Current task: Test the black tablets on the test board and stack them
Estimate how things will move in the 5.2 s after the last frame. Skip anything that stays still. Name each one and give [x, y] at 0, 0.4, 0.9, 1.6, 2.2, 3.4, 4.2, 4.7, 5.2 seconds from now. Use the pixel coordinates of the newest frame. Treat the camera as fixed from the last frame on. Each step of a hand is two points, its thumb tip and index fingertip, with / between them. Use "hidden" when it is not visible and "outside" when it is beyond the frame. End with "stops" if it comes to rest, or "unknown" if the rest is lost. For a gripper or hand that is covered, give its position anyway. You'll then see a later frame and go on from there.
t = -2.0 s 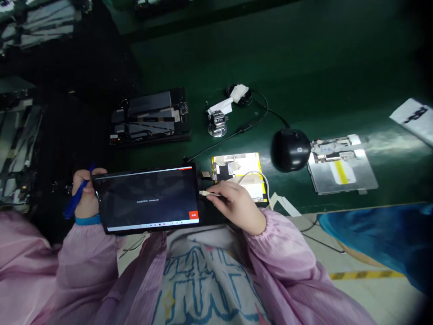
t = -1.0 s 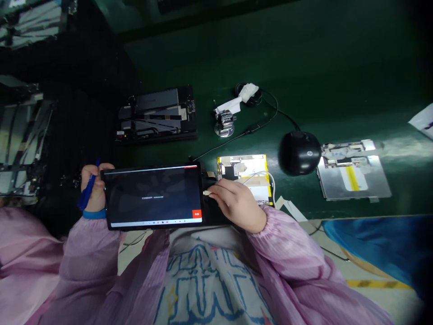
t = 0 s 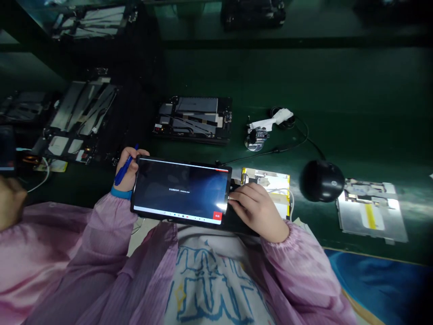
white USB cable: [286, 190] [285, 189] [286, 187] [295, 174] [294, 178] stops
black earphone cable: [281, 148] [281, 148] [281, 148] [287, 146] [278, 152] [277, 151] [272, 155] stops
right hand: [231, 200]/[227, 199] [233, 199]/[231, 205] [243, 198]/[241, 201] [240, 165]/[238, 163] [233, 198]/[232, 195] [240, 203]/[240, 196] unknown

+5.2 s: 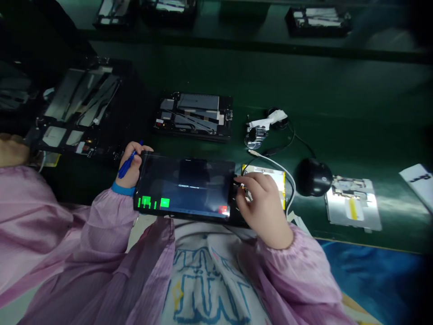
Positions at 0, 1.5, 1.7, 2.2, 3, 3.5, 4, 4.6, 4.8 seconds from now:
right hand: [236, 191]/[225, 180] [236, 204]/[226, 196] [262, 182]/[244, 177] [250, 176]/[245, 175] [262, 164]/[259, 164] [246, 163]/[241, 160] [217, 212]/[216, 195] [221, 212]/[231, 183] [221, 214]/[231, 184]

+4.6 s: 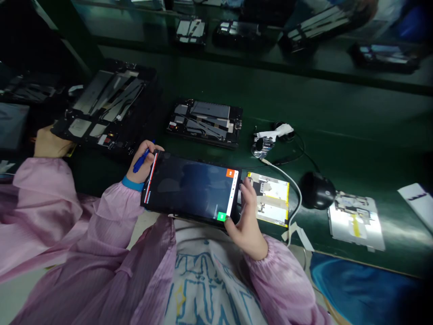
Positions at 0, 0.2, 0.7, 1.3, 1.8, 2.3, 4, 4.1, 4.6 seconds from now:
black tablet: [191, 189] [192, 187] [190, 184] [191, 184] [191, 185] [190, 182] [189, 199] [193, 188] [197, 190]
blue pen: [142, 160] [143, 158] [142, 156] [143, 154] [142, 156] [143, 153] hidden [106, 198] [139, 213]
right hand: [227, 214]/[241, 185] [227, 215]/[241, 186] [266, 194]/[279, 172] [258, 194]/[250, 188] [253, 193]/[249, 190] [257, 195]/[254, 195] [260, 208]/[247, 198] [256, 205]/[241, 192] [229, 197]/[230, 180]

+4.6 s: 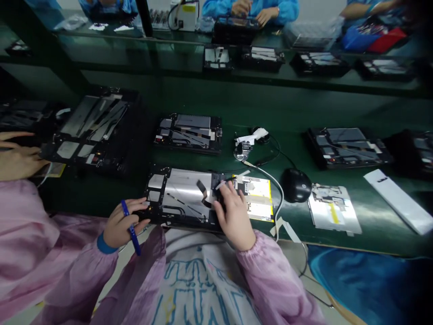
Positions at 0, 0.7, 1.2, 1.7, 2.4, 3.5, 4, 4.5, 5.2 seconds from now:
black tablet: [186, 199] [187, 192] [187, 192] [190, 190] [182, 197] [177, 72] [161, 79] stops
black tablet: [187, 132] [187, 132] [187, 132] [187, 132] [187, 132] [187, 132] [183, 136] [184, 149] [180, 208]
blue pen: [131, 227] [174, 216] [190, 215] [183, 212] hidden [134, 186] [144, 183] [138, 191] [133, 210]
left hand: [147, 218]/[137, 225] [200, 211]/[205, 215] [207, 213]/[209, 217] [206, 209]/[202, 212] unknown
right hand: [216, 201]/[216, 186] [250, 181]/[242, 189] [246, 153]/[242, 155] [215, 214]/[210, 210] [212, 210]/[219, 190] [216, 78]/[218, 80] [196, 129]/[207, 121] [203, 129]/[210, 137] [204, 186]/[202, 176]

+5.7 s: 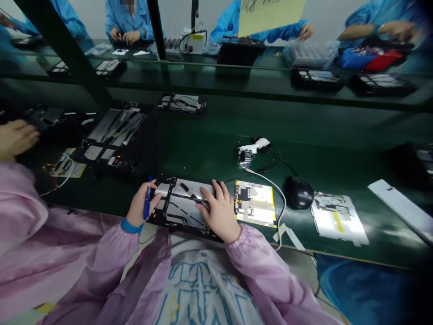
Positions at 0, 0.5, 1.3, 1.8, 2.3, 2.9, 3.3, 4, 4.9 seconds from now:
black tablet: [189, 204] [189, 205] [188, 204] [188, 218] [192, 206] [191, 200] [205, 191] [217, 186] [217, 186]
blue pen: [147, 200] [150, 203] [137, 209] [95, 264] [128, 214] [148, 210] [195, 196] [236, 189] [237, 192]
left hand: [160, 194]/[155, 190] [160, 194]/[156, 192] [153, 188]/[142, 196] [147, 240]/[136, 227] [152, 208]/[139, 200] [158, 201]/[149, 203] [204, 191]/[203, 191] [232, 187]/[237, 187] [234, 188]/[237, 188]
right hand: [200, 204]/[200, 191] [206, 212]/[206, 208] [229, 216]/[212, 223] [246, 185]/[215, 199] [234, 205]/[227, 197] [225, 216]/[229, 203] [244, 191]/[242, 184] [246, 204]/[240, 194] [247, 205]/[242, 195]

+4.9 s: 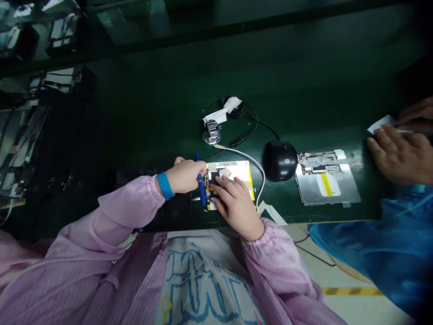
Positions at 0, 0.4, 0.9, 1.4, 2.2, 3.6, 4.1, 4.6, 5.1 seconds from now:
blue pen: [202, 184] [201, 184] [200, 182] [200, 185] [198, 188] [198, 190] [201, 190] [201, 191] [110, 182]
left hand: [197, 180]/[201, 179] [195, 180]/[201, 179] [196, 181]/[201, 180] [213, 187]/[207, 182] [206, 186]/[200, 186] [202, 186]/[198, 186] [200, 186]/[200, 188] [202, 186]/[200, 188] [127, 174]/[118, 174]
right hand: [213, 197]/[208, 186] [213, 197]/[207, 185] [213, 197]/[203, 185] [233, 197]/[226, 194] [220, 199]/[212, 189] [220, 200]/[210, 188] [219, 201]/[210, 189] [219, 201]/[210, 188] [222, 187]/[219, 178]

